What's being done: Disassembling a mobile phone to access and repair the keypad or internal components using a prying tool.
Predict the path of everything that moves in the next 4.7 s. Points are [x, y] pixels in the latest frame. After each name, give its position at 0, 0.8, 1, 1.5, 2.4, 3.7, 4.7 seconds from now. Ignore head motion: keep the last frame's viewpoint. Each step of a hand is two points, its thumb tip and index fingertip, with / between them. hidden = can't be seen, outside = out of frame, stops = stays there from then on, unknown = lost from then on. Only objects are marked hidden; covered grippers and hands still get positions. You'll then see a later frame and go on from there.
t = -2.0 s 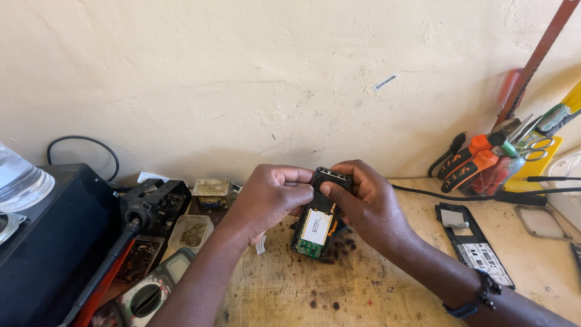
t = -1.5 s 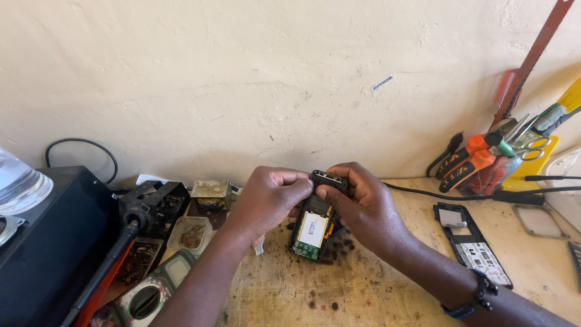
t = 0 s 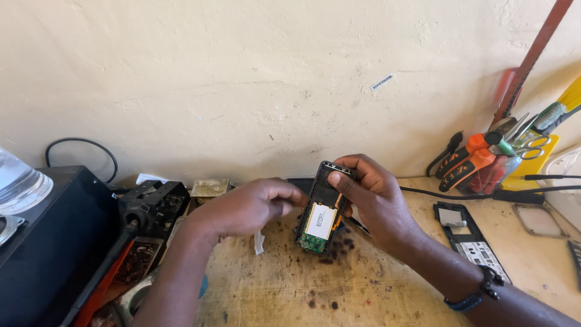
opened black phone body with circuit board: [324, 209] [325, 211] [323, 211] [322, 213] [314, 219] [309, 213] [306, 213]
small round speaker: hidden [297, 187] [301, 182] [310, 181] [318, 186] stops
left hand: [288, 210]/[301, 207] [294, 195]/[301, 181] [299, 190]/[303, 176] [306, 183]/[312, 169] [315, 184]/[320, 168] [312, 178]/[316, 174] [308, 187]/[314, 175]
right hand: [333, 177]/[329, 171] [333, 180]/[327, 175] [332, 180]/[325, 176] [329, 184]/[325, 176] [324, 191]/[317, 180] [333, 176]/[314, 178] [330, 182]/[313, 179]

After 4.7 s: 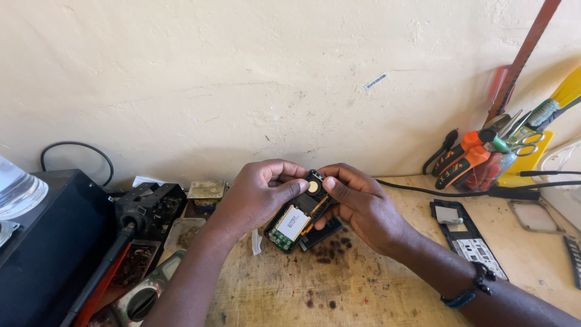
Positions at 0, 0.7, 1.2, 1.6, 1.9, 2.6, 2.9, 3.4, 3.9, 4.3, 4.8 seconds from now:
opened black phone body with circuit board: [301, 213] [307, 213] [308, 221] [308, 222] [310, 220] [311, 217] [305, 207] [295, 193] [300, 198] [307, 210] [307, 220]
small round speaker: [313, 186] [317, 186] [318, 191] [318, 192] [319, 190] [321, 187] [320, 180] [307, 166] [314, 172] [323, 186] hidden
metal tweezers: [356, 227] [356, 227] [356, 227] [356, 227] [356, 227] [356, 227] [356, 227] [370, 238] [359, 174] [353, 153] [334, 175]
left hand: [303, 186]/[308, 174] [312, 194]/[311, 174] [313, 198]/[311, 182] [309, 197]/[310, 184] [296, 199]/[306, 192] [302, 209]/[311, 190] [300, 189]/[306, 182] [312, 188]/[317, 191] [316, 203]/[323, 196] [319, 214]/[327, 209] [326, 218]/[328, 213]
right hand: [324, 182]/[308, 179] [319, 197]/[311, 180] [320, 197]/[311, 187] [317, 197]/[310, 187] [319, 196]/[312, 186] [321, 193]/[315, 182] [323, 183]/[314, 175] [355, 222]/[368, 221] [361, 174]/[351, 170] [339, 168]/[346, 144] [324, 185]/[337, 165]

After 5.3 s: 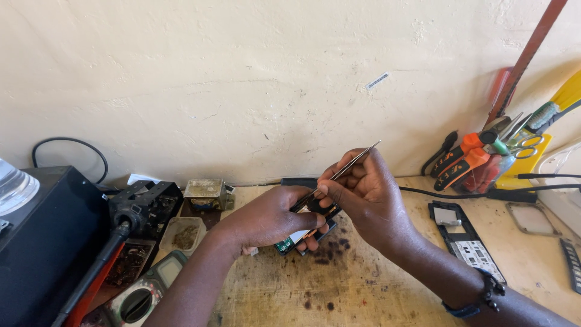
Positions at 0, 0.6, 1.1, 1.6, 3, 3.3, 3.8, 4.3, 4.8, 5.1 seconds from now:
metal tweezers: [336, 176] [337, 175] [344, 170] [350, 165] [349, 166] [348, 167] [348, 167] [351, 166] [356, 165] [377, 155]
left hand: [328, 220]/[329, 214] [331, 218]/[331, 214] [316, 202]/[336, 205] [314, 199]/[336, 202] [315, 201]/[336, 202] [316, 201]/[337, 203] [318, 201]/[338, 204] [318, 200]/[337, 204] stops
right hand: [323, 186]/[339, 166] [327, 183]/[338, 165] [328, 183]/[339, 164] [333, 177]/[346, 160] [332, 177]/[344, 163] [331, 178]/[342, 164] [330, 179]/[341, 166] [334, 177]/[346, 165] [337, 173]/[351, 163] [353, 161]/[365, 153]

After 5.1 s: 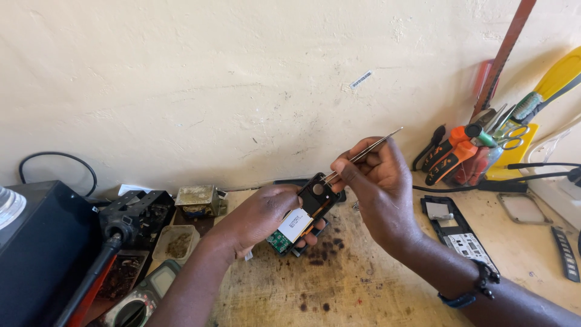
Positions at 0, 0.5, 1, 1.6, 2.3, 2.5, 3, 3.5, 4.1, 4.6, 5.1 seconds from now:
opened black phone body with circuit board: [303, 214] [298, 194] [308, 198] [312, 201] [313, 202] [313, 203] [299, 189] [287, 180] [304, 188] [312, 195] [314, 192]
small round speaker: [318, 189] [306, 165] [314, 167] [315, 169] [314, 170] [314, 170] [294, 157] [278, 151] [295, 159] [308, 166] [308, 162]
metal tweezers: [361, 155] [360, 158] [347, 160] [348, 161] [348, 161] [347, 162] [347, 165] [334, 222] [361, 235] stops
left hand: [304, 201]/[326, 201] [287, 178]/[306, 173] [306, 184]/[325, 178] [297, 186]/[317, 180] [302, 190]/[316, 182] [303, 189]/[318, 182] [290, 166]/[301, 172] [278, 151]/[289, 167] [295, 162]/[308, 162] [302, 174]/[319, 187] [303, 161]/[318, 175]
right hand: [340, 162]/[352, 152] [351, 154]/[342, 160] [336, 164]/[325, 166] [335, 164]/[324, 167] [335, 164]/[326, 167] [334, 165]/[325, 168] [337, 163]/[329, 171] [348, 225]/[359, 229] [317, 170]/[324, 155] [327, 162]/[319, 173] [324, 159]/[318, 164]

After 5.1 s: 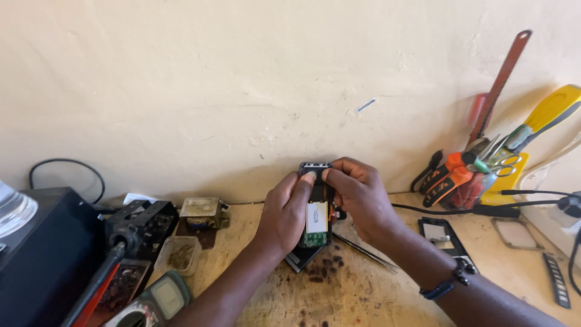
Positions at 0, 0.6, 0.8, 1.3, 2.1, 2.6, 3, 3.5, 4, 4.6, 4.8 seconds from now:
opened black phone body with circuit board: [316, 205] [302, 203] [299, 205] [301, 204] [277, 191] [292, 203] [291, 204] [304, 217] [301, 224] [297, 212] [299, 211]
small round speaker: [311, 175] [293, 172] [289, 175] [290, 174] hidden hidden hidden hidden hidden hidden hidden
small black cover plate with grey pad: [435, 233] [435, 233] [435, 233] [435, 233] [435, 233] [434, 232] [434, 232] [345, 171] [313, 210] [300, 205] [310, 200]
left hand: [307, 175]/[321, 188] [289, 181]/[301, 188] [287, 179]/[301, 182] [288, 179]/[302, 178] [270, 161]/[281, 163] [290, 173]/[301, 173] [290, 175]/[301, 171] [301, 188]/[313, 176] [309, 179]/[321, 196] [292, 175]/[303, 173] [295, 181]/[308, 166]
right hand: [327, 173]/[321, 178] [338, 210]/[336, 209] [326, 206]/[326, 206] [322, 197]/[320, 199] [370, 175]/[363, 177] [428, 226]/[423, 221] [415, 212]/[408, 216] [343, 172]/[343, 165] [312, 203]/[309, 204] [307, 205]/[312, 193] [326, 191]/[322, 183]

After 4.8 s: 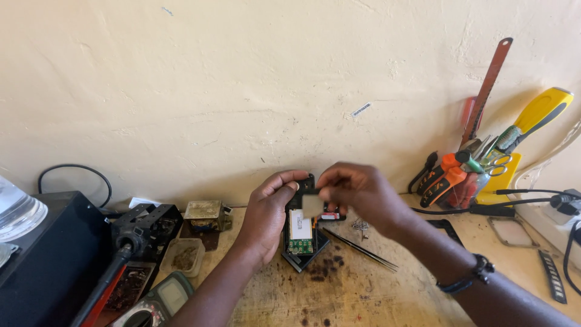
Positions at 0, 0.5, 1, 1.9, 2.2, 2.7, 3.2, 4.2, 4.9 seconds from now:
opened black phone body with circuit board: [301, 214] [311, 218] [314, 223] [317, 223] [318, 225] [318, 225] [319, 225] [312, 214] [313, 219]
small black cover plate with grey pad: [312, 203] [322, 185] [314, 197] [320, 195] [318, 198] [318, 197] [319, 197] [314, 189] [316, 191]
left hand: [298, 185]/[310, 171] [307, 187]/[315, 173] [295, 186]/[308, 178] [296, 199]/[316, 180] [298, 200]/[312, 180] [299, 201]/[313, 180] [300, 198]/[313, 178] [308, 189]/[315, 166] [306, 192]/[313, 171]
right hand: [327, 196]/[323, 188] [336, 179]/[333, 171] [328, 187]/[323, 182] [332, 183]/[325, 182] [330, 183]/[324, 182] [333, 183]/[324, 181] [334, 181]/[325, 181] [317, 189]/[314, 180] [319, 191]/[317, 184]

